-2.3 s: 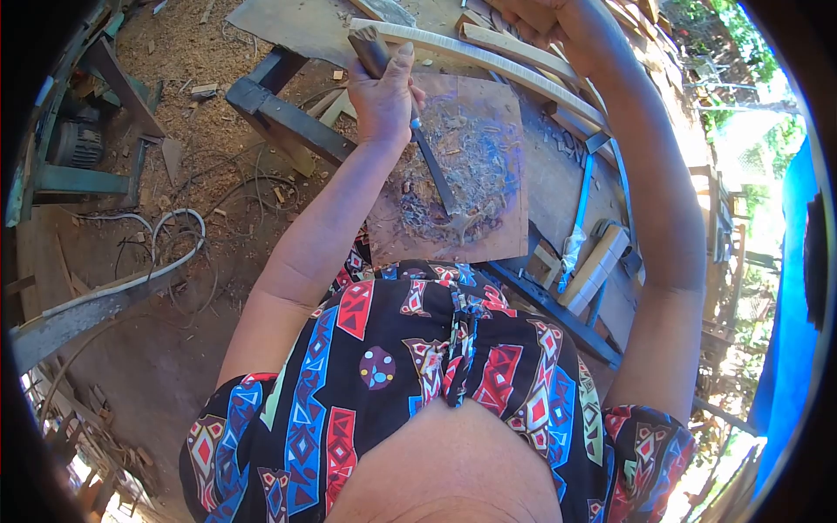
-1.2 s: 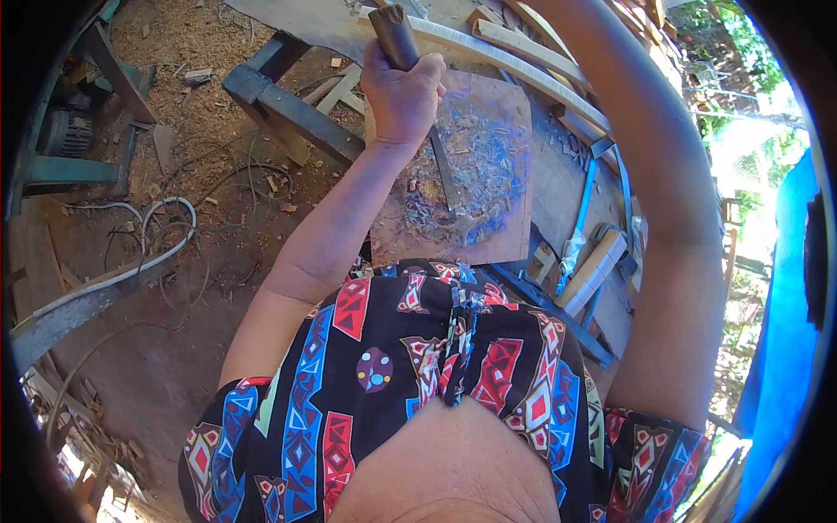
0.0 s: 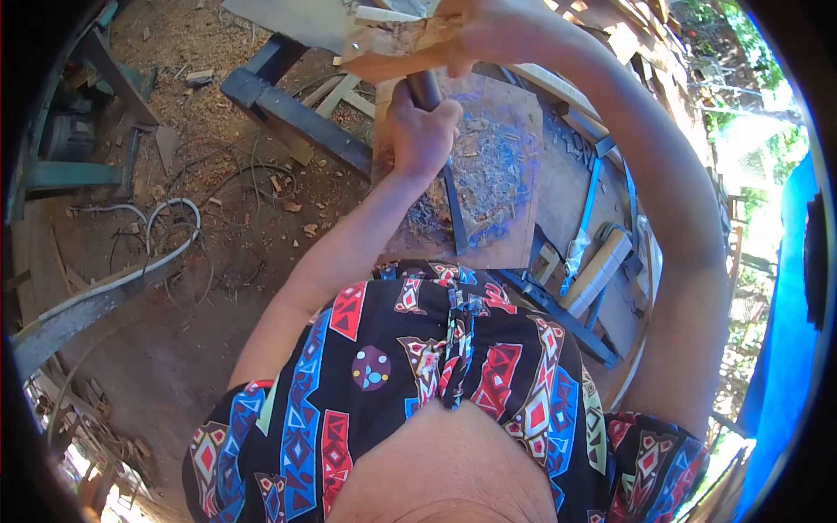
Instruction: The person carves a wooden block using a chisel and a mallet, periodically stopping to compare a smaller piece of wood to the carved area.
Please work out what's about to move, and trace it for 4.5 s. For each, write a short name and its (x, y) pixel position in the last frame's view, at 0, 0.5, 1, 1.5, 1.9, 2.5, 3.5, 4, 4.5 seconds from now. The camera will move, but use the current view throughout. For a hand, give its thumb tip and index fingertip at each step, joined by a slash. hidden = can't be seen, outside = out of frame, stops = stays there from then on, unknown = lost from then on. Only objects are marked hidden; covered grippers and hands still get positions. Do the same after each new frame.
wooden-handled chisel: (443, 160) (416, 113) (438, 121) (453, 123) (450, 122) (460, 145) (448, 121) (470, 124) (474, 131)
wooden block mallet: (399, 50) hidden hidden hidden hidden hidden hidden (486, 11) (529, 24)
left hand: (451, 97)/(434, 88) (413, 46)/(389, 39) (448, 59)/(429, 51) (475, 62)/(453, 54) (464, 63)/(445, 54) (476, 89)/(461, 78) (460, 58)/(439, 52) (492, 66)/(477, 55) (496, 74)/(481, 62)
right hand: (444, 66)/(452, 32) (531, 29)/outside (513, 17)/outside outside (473, 25)/(478, 4) outside (574, 20)/outside (542, 13)/outside (567, 11)/outside

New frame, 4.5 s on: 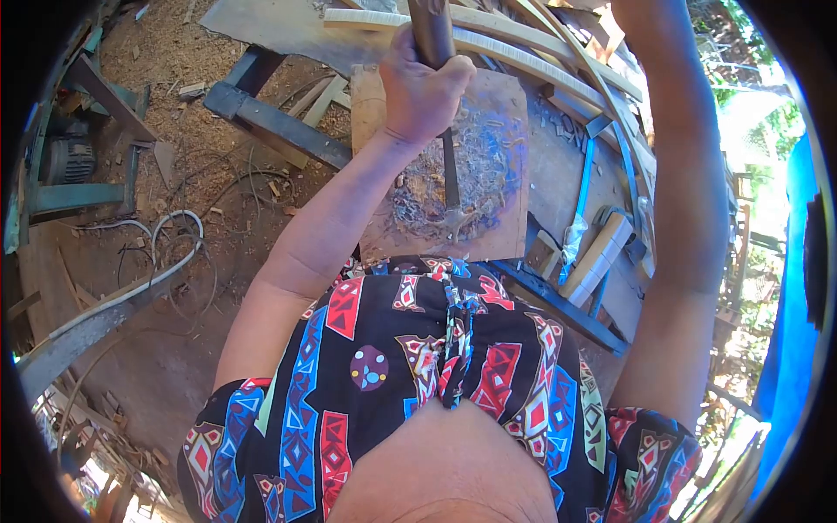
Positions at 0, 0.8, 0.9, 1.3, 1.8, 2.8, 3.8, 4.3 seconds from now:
wooden-handled chisel: (446, 120) (413, 124) (414, 109) (433, 113) (445, 111) (462, 118) (479, 122) (482, 123)
wooden block mallet: (480, 1) (546, 19) hidden hidden hidden (618, 27) hidden hidden
left hand: (462, 59)/(446, 49) (419, 64)/(401, 58) (417, 44)/(396, 39) (444, 48)/(424, 41) (466, 46)/(445, 31) (498, 69)/(471, 40) (523, 83)/(506, 46) (527, 86)/(516, 49)
right hand: outside (546, 39)/outside (571, 28)/outside (579, 16)/outside outside (642, 14)/outside outside (613, 23)/outside

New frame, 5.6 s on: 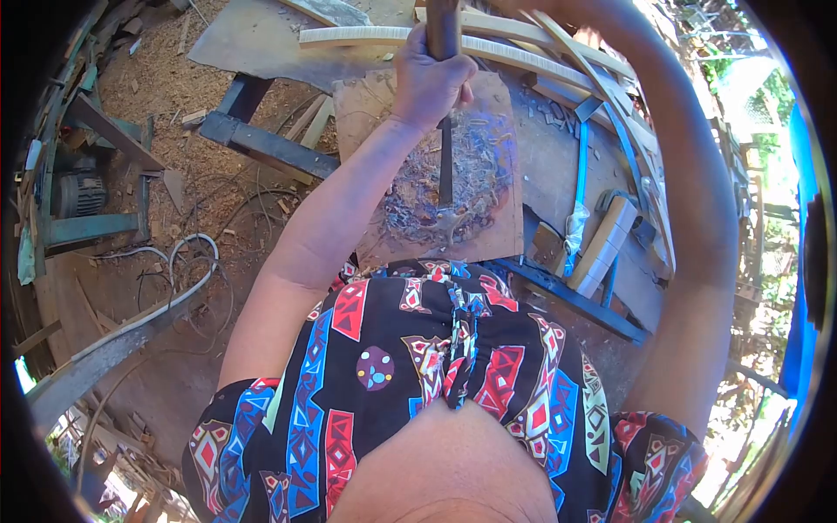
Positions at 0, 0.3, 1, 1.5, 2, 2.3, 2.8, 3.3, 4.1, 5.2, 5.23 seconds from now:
wooden-handled chisel: (446, 111) (440, 116) (447, 124) (432, 109) (436, 114) (438, 115) (443, 124) (452, 128) (454, 124) (442, 123) (450, 128)
wooden block mallet: (490, 4) (455, 7) hidden hidden hidden (456, 5) (469, 11) (487, 21) (511, 23) (545, 44) (551, 67)
left hand: (475, 63)/(459, 40) (465, 60)/(450, 40) (475, 63)/(462, 45) (450, 51)/(434, 33) (462, 59)/(441, 38) (463, 59)/(445, 37) (467, 67)/(448, 42) (479, 75)/(464, 43) (490, 75)/(476, 42) (461, 76)/(437, 44) (464, 79)/(439, 49)
right hand: outside (490, 22)/outside outside outside outside (481, 9)/outside outside (521, 40)/outside (532, 26)/outside (529, 71)/(517, 67) (531, 90)/(520, 84)

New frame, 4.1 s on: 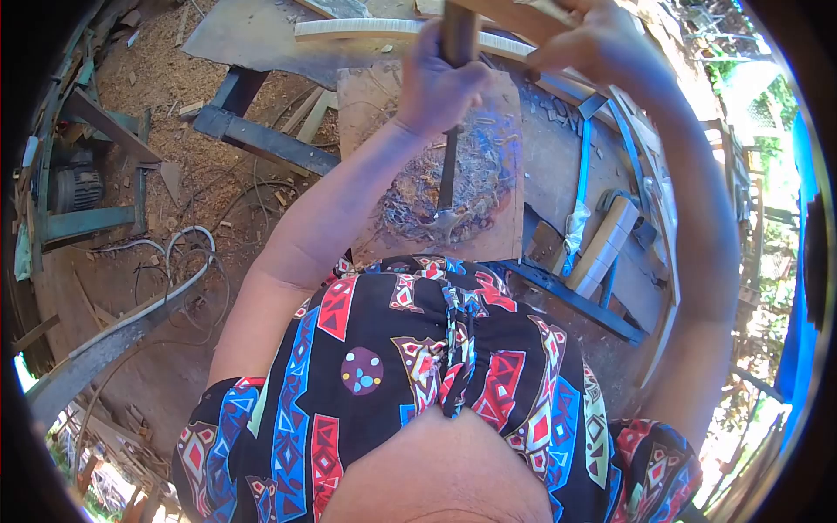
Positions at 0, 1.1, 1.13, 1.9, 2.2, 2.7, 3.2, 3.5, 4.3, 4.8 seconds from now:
wooden-handled chisel: (454, 120) (441, 118) (449, 123) (420, 113) (426, 116) (429, 111) (425, 115) (416, 120) (371, 166) (375, 271)
wooden block mallet: (517, 16) (550, 39) (556, 63) (512, 117) (541, 130) (537, 126) (535, 130) (537, 132) (531, 128) (530, 127)
left hand: (492, 70)/(478, 35) (462, 70)/(437, 37) (465, 73)/(440, 41) (427, 73)/(397, 47) (430, 73)/(400, 47) (437, 73)/(410, 58) (428, 73)/(397, 56) (435, 78)/(400, 56) (411, 179)/(417, 155) (392, 282)/(428, 233)
right hand: (539, 20)/outside (533, 67)/(521, 62) (535, 86)/(523, 80) (522, 149)/(505, 144) (529, 157)/(511, 155) (522, 154)/(503, 155) (519, 154)/(503, 153) (516, 165)/(512, 148) (511, 158)/(520, 133) (509, 158)/(521, 132)

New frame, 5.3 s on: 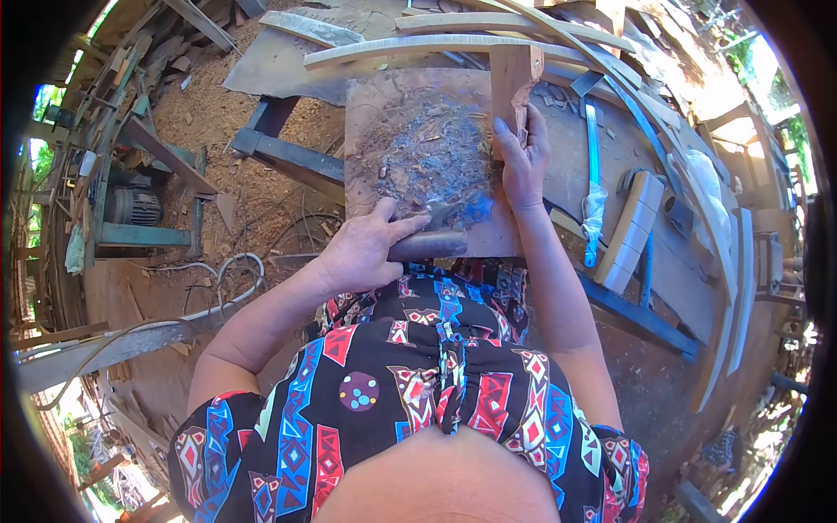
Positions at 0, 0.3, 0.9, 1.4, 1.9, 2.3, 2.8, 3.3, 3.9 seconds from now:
wooden-handled chisel: (373, 251) (379, 240) (374, 111) (406, 102) (418, 107) (426, 103) (430, 100) (427, 110) (423, 103)
wooden block mallet: (513, 89) (512, 88) (511, 87) (510, 88) (508, 89) (498, 89) outside outside hidden
left hand: (391, 265)/(422, 212) (399, 253)/(425, 201) (399, 62)/(382, 46) (427, 53)/(404, 48) (445, 57)/(420, 49) (451, 63)/(433, 49) (454, 63)/(436, 42) (448, 65)/(426, 44) (437, 64)/(423, 57)
right hand: (496, 123)/(513, 101) (497, 124)/(514, 100) (496, 123)/(513, 99) (495, 123)/(513, 100) (491, 125)/(513, 100) (486, 125)/(510, 98) outside outside outside

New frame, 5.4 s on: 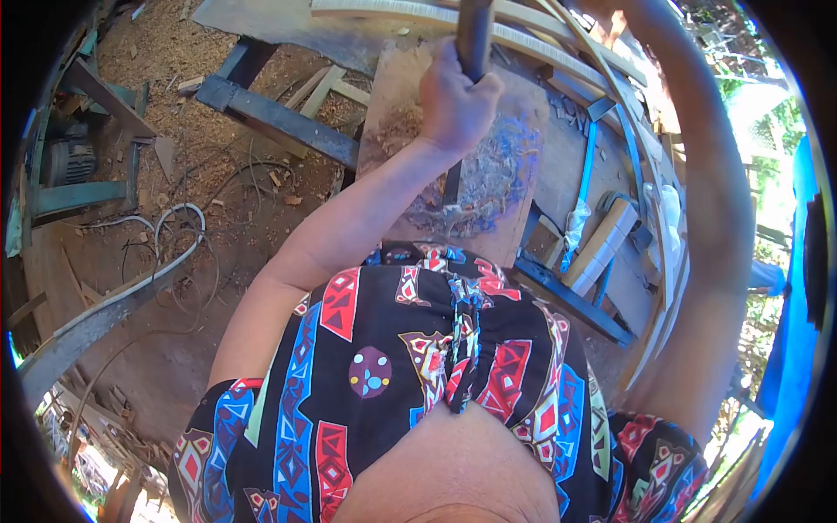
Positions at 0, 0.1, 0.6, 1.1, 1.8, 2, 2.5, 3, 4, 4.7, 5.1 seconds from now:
wooden-handled chisel: (463, 111) (466, 111) (466, 107) (457, 117) (457, 118) (461, 116) (440, 120) (450, 102) (478, 106) stops
wooden block mallet: hidden hidden hidden (492, 4) (498, 12) (524, 14) (589, 29) (653, 53) hidden hidden hidden
left hand: (488, 75)/(473, 58) (495, 79)/(479, 61) (491, 77)/(473, 64) (486, 76)/(468, 61) (485, 76)/(467, 65) (488, 80)/(472, 68) (470, 81)/(453, 69) (473, 32)/(448, 33) (517, 73)/(499, 54) stops
right hand: outside outside outside (528, 9)/(534, 1) (527, 7)/(528, 1) outside (620, 6)/(605, 9) (657, 80)/(638, 74) outside outside outside

